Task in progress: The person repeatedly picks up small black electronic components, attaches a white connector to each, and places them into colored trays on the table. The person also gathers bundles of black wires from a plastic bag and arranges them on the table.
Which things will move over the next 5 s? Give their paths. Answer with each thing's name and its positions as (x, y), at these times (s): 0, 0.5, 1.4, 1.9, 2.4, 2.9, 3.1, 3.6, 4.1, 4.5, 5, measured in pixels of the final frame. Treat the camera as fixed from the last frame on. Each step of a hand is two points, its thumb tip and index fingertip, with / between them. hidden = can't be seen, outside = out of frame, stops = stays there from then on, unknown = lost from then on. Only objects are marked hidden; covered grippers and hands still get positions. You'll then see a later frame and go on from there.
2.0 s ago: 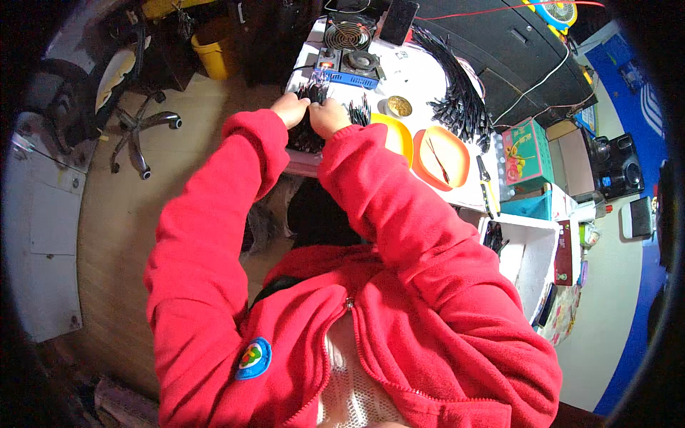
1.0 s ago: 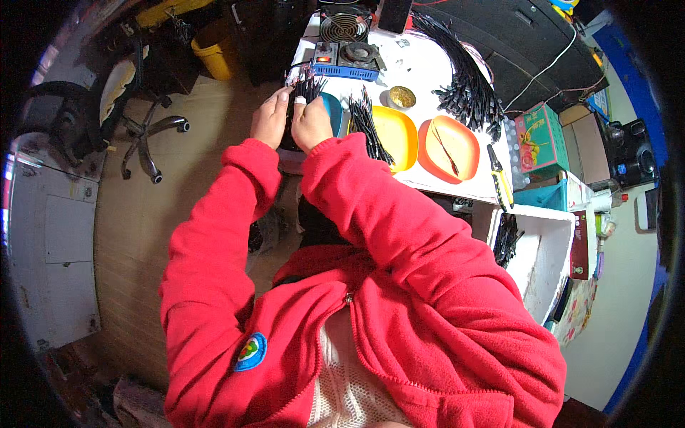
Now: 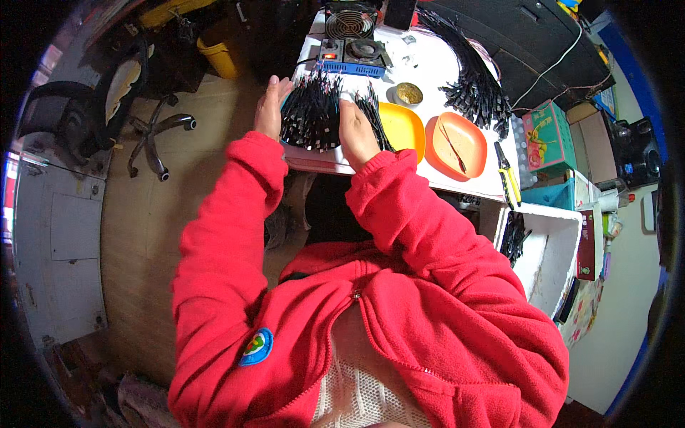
clear plastic bag: (276, 227) (276, 227) (276, 227) (276, 227) (276, 227) (250, 228) (255, 232) (262, 229) (262, 229) (262, 239) (262, 238)
left hand: (271, 78)/(288, 82) (285, 77)/(298, 82) (282, 74)/(292, 86) (273, 76)/(295, 81) (212, 156)/(224, 155) (259, 224)/(259, 225) (272, 223)/(271, 224) (288, 219)/(284, 214) (279, 219)/(276, 214) (271, 244)/(267, 245) (271, 227)/(266, 228)
right hand: (343, 99)/(333, 103) (311, 129)/(315, 107) (312, 56)/(318, 72) (329, 116)/(326, 106) (394, 229)/(387, 227) (405, 229)/(406, 236) (415, 230)/(416, 236) (411, 238)/(411, 239) (408, 237)/(407, 238) (406, 234)/(403, 235) (413, 237)/(410, 237)

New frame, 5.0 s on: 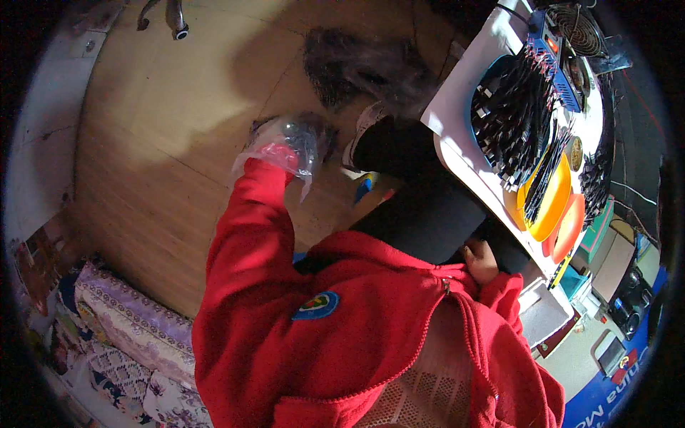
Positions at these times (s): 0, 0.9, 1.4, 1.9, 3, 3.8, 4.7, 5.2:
handful of short black cables: hidden hidden (276, 175) (465, 421) (473, 325) (492, 313) (491, 308) (499, 307)
clear plastic bag: (285, 150) (281, 144) (276, 150) hidden (361, 279) stops
left hand: (298, 137)/(291, 136) (284, 135)/(276, 133) (254, 156)/(247, 156) (375, 312)/(366, 294) (459, 279)/(458, 267) (490, 262)/(491, 252) (494, 265)/(489, 257) (478, 292)/(493, 271)
right hand: (460, 248)/(456, 243) (451, 240)/(449, 232) (447, 235)/(446, 225) (537, 260)/(512, 239) (456, 269)/(478, 251) (458, 273)/(457, 255) (501, 281)/(509, 273) (502, 278)/(493, 261)

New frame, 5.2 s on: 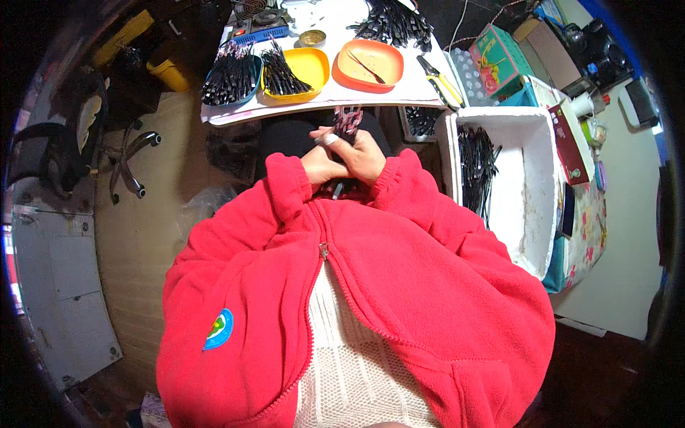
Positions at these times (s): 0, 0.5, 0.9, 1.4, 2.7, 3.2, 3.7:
large pile of short black cables: (230, 75) (230, 75) (230, 75) (244, 87) (237, 82) stops
handful of short black cables: (344, 148) (348, 118) (282, 64) (252, 64) hidden hidden hidden
left hand: (356, 170)/(358, 148) (322, 117)/(326, 119) (199, 78)/(202, 69) (220, 69)/(232, 74) (211, 71)/(223, 68) (202, 70)/(219, 67) (205, 71)/(220, 70)
right hand: (329, 134)/(318, 136) (324, 109)/(332, 111) (261, 61)/(277, 62) (244, 74)/(261, 70) (247, 48)/(260, 43) (259, 39)/(255, 48) (259, 46)/(263, 40)

